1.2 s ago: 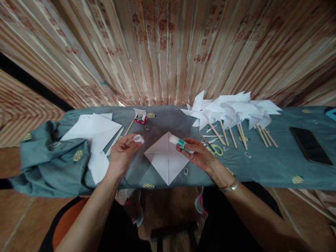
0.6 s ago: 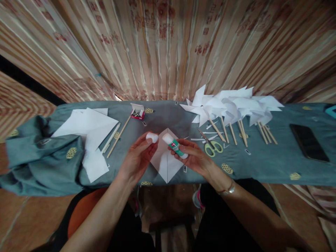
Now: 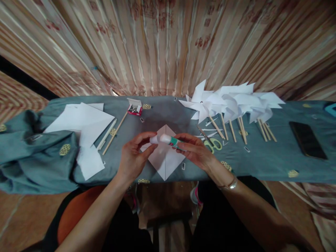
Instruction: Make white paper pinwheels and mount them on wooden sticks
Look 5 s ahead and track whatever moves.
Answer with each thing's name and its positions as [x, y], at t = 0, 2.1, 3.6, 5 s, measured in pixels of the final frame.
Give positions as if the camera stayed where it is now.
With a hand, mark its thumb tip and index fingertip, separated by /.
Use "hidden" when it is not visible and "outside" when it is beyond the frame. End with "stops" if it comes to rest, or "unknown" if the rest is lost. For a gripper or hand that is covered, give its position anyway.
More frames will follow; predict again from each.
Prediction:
green and white glue stick: [173, 143] hidden [134, 131] [134, 131]
white glue stick cap: [154, 140] hidden [124, 139] [124, 139]
white paper square for pinwheel: [165, 153] [165, 153] [166, 146] [163, 139]
right hand: [178, 145]/[176, 138] [175, 158]/[169, 153] [167, 180]/[167, 165] [170, 156]/[168, 154]

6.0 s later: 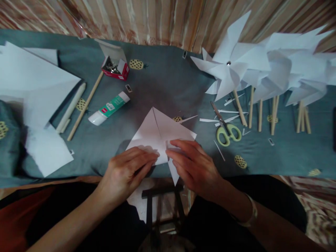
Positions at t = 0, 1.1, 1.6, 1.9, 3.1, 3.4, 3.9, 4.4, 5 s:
left hand: [154, 161]/[160, 159] [154, 164]/[159, 160] [155, 165]/[160, 159] [155, 169]/[159, 160] [163, 170]/[168, 164] [157, 170]/[163, 166] [157, 177]/[166, 171] [159, 176]/[169, 165] [157, 172]/[167, 163]
right hand: [179, 162]/[165, 154] [176, 157]/[163, 148] [173, 155]/[160, 147] [169, 153]/[158, 148] [191, 154]/[176, 144] [199, 157]/[179, 149] [178, 159]/[173, 161] [172, 150]/[170, 152] [170, 148]/[169, 150]

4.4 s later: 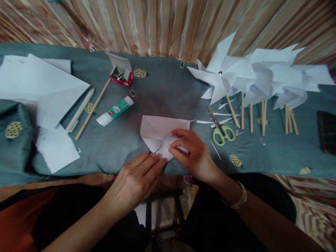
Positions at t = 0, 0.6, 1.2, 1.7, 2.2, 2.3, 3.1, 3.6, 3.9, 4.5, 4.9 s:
left hand: [160, 172]/[169, 162] [158, 168]/[168, 160] [159, 168]/[169, 160] [159, 169]/[167, 161] [160, 168]/[168, 160] [159, 168]/[168, 160] [159, 167]/[168, 160] [160, 169]/[168, 159] [159, 170]/[166, 159] [146, 161]/[155, 153] [159, 167]/[166, 158]
right hand: [172, 149]/[170, 150] [170, 146]/[170, 149] [170, 147]/[170, 149] [169, 146]/[169, 149] [169, 146]/[169, 148] [169, 146]/[168, 146] [169, 146]/[162, 145] [169, 150]/[160, 144] [169, 151]/[159, 146] [187, 132]/[178, 124] [186, 145]/[176, 143]

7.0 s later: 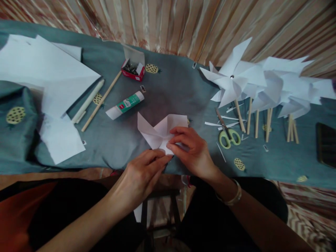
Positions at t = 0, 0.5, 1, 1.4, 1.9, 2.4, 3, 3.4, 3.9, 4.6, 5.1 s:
white paper square for pinwheel: [163, 136] [163, 136] [163, 135] [163, 135] [162, 136] [162, 135] [167, 136] [168, 134] [171, 134] [173, 138] [174, 137]
left hand: [163, 166]/[174, 158] [164, 165]/[173, 159] [163, 164]/[173, 158] [163, 165]/[172, 158] [163, 165]/[173, 159] [164, 168]/[171, 159] [163, 168]/[171, 158] [146, 148]/[155, 143] [171, 163]/[176, 158] [162, 168]/[167, 164] [162, 167]/[167, 163]
right hand: [170, 145]/[169, 146] [169, 143]/[168, 145] [169, 143]/[167, 145] [169, 144]/[165, 143] [169, 144]/[163, 142] [168, 150]/[163, 142] [193, 134]/[181, 120] [189, 133]/[187, 116] [203, 134]/[193, 130] [211, 153]/[198, 157] [209, 157]/[208, 161]

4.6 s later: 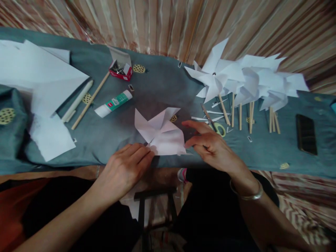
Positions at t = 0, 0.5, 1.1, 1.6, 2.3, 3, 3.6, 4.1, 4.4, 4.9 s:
left hand: [149, 160]/[154, 157] [149, 159]/[155, 156] [147, 159]/[154, 155] [158, 163]/[167, 151] [156, 158]/[164, 149] [153, 151]/[162, 147] [154, 150]/[162, 147] [155, 150]/[163, 148] [154, 150]/[162, 148] [155, 154]/[160, 148]
right hand: [196, 145]/[184, 149] [195, 149]/[194, 153] [188, 151]/[176, 146] [175, 150]/[169, 149] [165, 138]/[162, 140] [171, 136]/[163, 133] [171, 140]/[159, 137] [170, 138]/[157, 136] stops

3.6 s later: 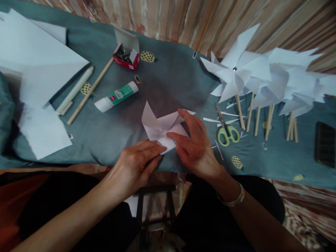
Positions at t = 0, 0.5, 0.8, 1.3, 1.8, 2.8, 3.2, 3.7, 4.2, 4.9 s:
white paper square for pinwheel: [165, 131] [165, 131] [164, 130] [164, 130] [163, 132] [162, 131] [162, 131] [169, 132] [194, 128] [182, 136]
left hand: [161, 155]/[170, 151] [162, 154]/[171, 152] [161, 154]/[170, 151] [162, 159]/[167, 151] [145, 127]/[149, 125] [144, 203]/[152, 184] [130, 174]/[133, 167] [152, 123]/[167, 127] unknown
right hand: [180, 142]/[166, 138] [179, 141]/[164, 138] [175, 141]/[163, 137] [176, 140]/[165, 136] [175, 139]/[164, 134] [172, 147]/[163, 134] [173, 143]/[163, 135] [182, 145]/[168, 136] [193, 164]/[192, 131] [190, 174]/[183, 144]

